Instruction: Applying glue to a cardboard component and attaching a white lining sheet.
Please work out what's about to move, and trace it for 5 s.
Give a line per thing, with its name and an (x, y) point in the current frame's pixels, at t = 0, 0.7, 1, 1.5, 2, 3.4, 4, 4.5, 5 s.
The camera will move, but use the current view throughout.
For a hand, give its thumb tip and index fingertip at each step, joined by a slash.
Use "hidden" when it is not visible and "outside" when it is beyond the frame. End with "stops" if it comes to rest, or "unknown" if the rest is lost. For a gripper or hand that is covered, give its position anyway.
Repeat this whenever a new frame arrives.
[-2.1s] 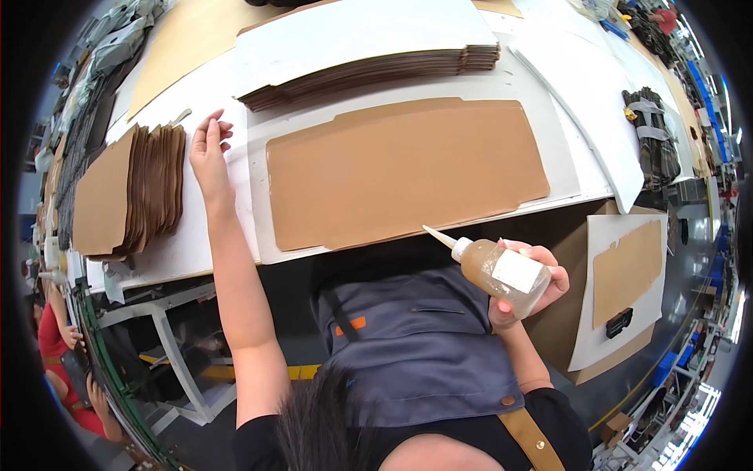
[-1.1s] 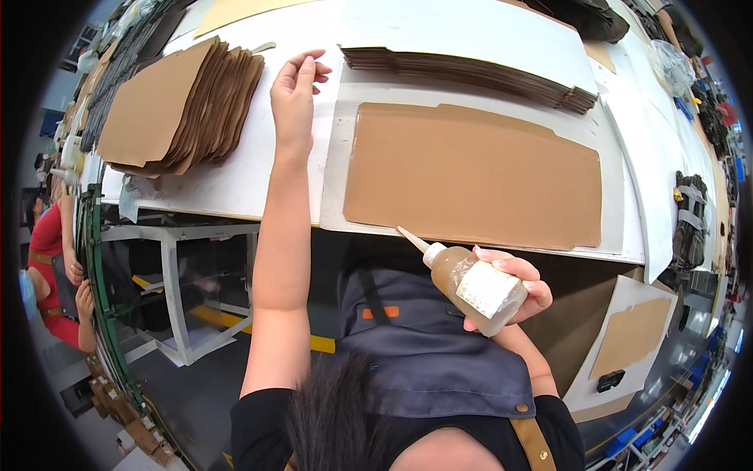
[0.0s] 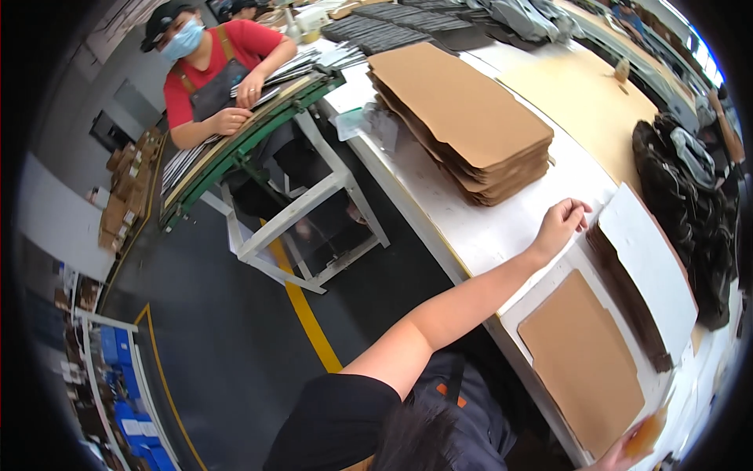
glue squeeze bottle: (645, 434) (633, 458) (628, 467) outside (634, 467) (635, 444) stops
left hand: (576, 205)/(583, 209) (571, 201)/(578, 205) (574, 203)/(580, 205) (561, 196)/(569, 198) (559, 193)/(567, 193) (559, 195)/(565, 196) (554, 194)/(559, 193) (554, 195)/(559, 195) (549, 189)/(555, 185)
right hand: (652, 441)/(657, 419) outside/(643, 453) outside/(636, 458) outside/(630, 466) outside (661, 408)/(665, 409) (665, 397)/(666, 402) (666, 393)/(664, 397) (661, 377)/(668, 379)

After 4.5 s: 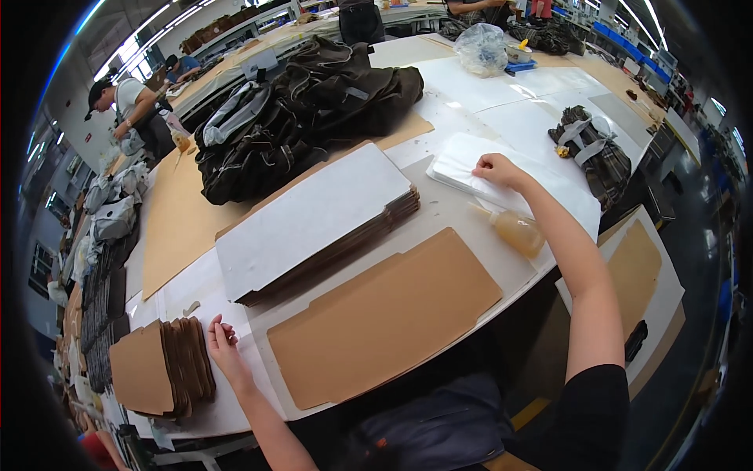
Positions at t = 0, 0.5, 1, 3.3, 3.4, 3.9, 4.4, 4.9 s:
right hand: (473, 175)/(479, 174) (449, 187)/(456, 174) (459, 168)/(459, 169) (447, 163)/(451, 158) (452, 153)/(455, 156) (448, 157)/(456, 158) (490, 174)/(495, 165) (503, 172)/(506, 170)

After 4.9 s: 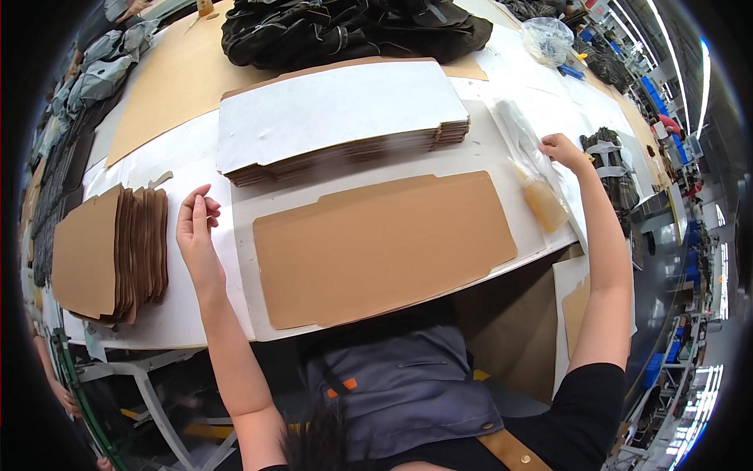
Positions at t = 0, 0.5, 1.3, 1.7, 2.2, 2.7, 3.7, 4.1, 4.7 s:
right hand: (539, 149)/(540, 149) (513, 141)/(522, 137) (542, 146)/(538, 139) (549, 186)/(557, 177) (556, 172)/(554, 172) (544, 169)/(549, 171) (564, 172)/(561, 170) (542, 166)/(546, 165) (564, 190)/(559, 178)

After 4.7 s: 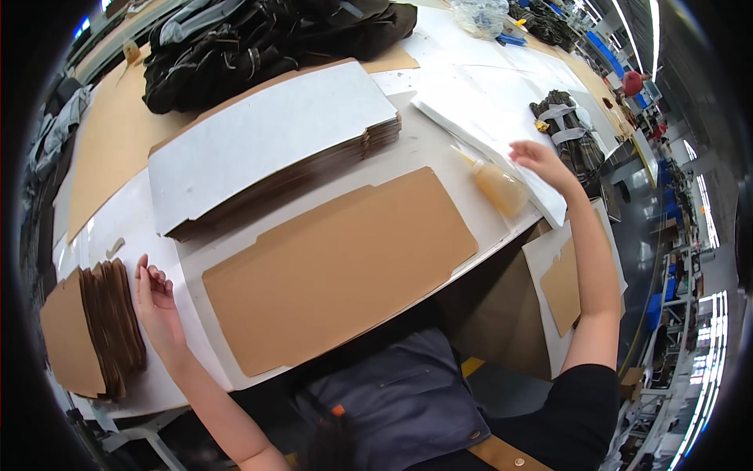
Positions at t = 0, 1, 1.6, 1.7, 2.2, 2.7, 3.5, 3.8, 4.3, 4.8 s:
white lining sheet: hidden (502, 127) (496, 134) (497, 129) (501, 135) (499, 132) (490, 133) (494, 129) (403, 24) hidden
left hand: (142, 272)/(145, 256) (144, 272)/(147, 254) (141, 271)/(143, 252) (139, 269)/(141, 251) (144, 266)/(147, 249) (148, 266)/(150, 250) (148, 266)/(152, 253) (151, 264)/(155, 251) (154, 263)/(158, 250) (221, 227)/(227, 199)
right hand: (518, 165)/(510, 153) (539, 166)/(538, 170) (551, 192)/(550, 186) (550, 190)/(546, 184) (552, 193)/(548, 185) (554, 192)/(552, 190) (550, 180)/(553, 181) (549, 164)/(550, 160) outside unknown

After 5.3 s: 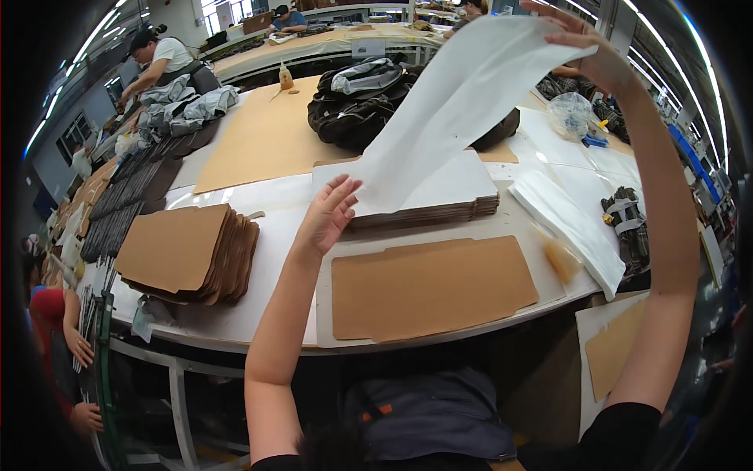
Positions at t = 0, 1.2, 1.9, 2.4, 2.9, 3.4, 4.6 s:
white lining sheet: (453, 106) (454, 126) (405, 190) (410, 190) (400, 191) (399, 190) (411, 129)
left hand: (347, 184)/(350, 178) (373, 123)/(369, 127) (320, 200)/(319, 178) (308, 222)/(316, 214) (306, 192)/(303, 201) (306, 189)/(297, 187) (291, 231)/(297, 224)
right hand: (544, 37)/(522, 8) (549, 79)/(538, 41) (494, 180)/(491, 169) (497, 208)/(487, 197) (479, 186)/(488, 191) (472, 177)/(486, 163) (572, 40)/(567, 36)

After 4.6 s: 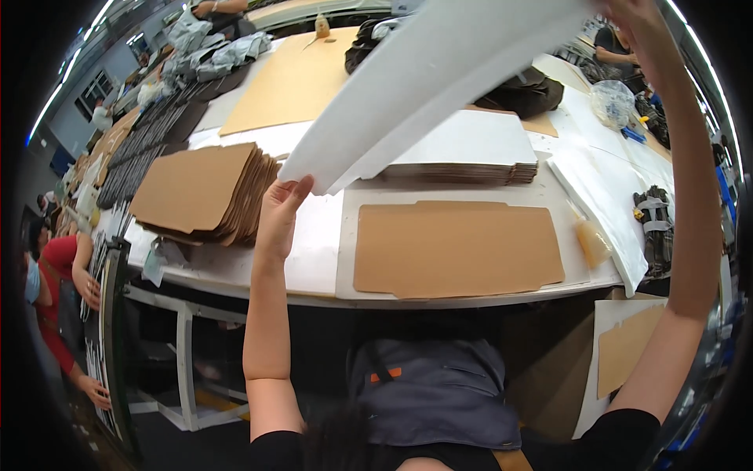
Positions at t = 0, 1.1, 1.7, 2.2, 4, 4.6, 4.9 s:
white lining sheet: (429, 77) (440, 255) (442, 268) (443, 269) (455, 267) (477, 273) (476, 278)
left hand: (299, 185)/(305, 178) (340, 265)/(333, 271) (350, 279)/(338, 282) (348, 280)/(337, 283) (395, 334)/(395, 295) (540, 262)/(536, 240) (546, 263)/(543, 244)
right hand: (597, 5)/(591, 2) (555, 238)/(552, 234) (556, 250)/(555, 246) (556, 250)/(555, 247) (552, 251)/(551, 249) (568, 251)/(568, 245) (567, 254)/(566, 239)

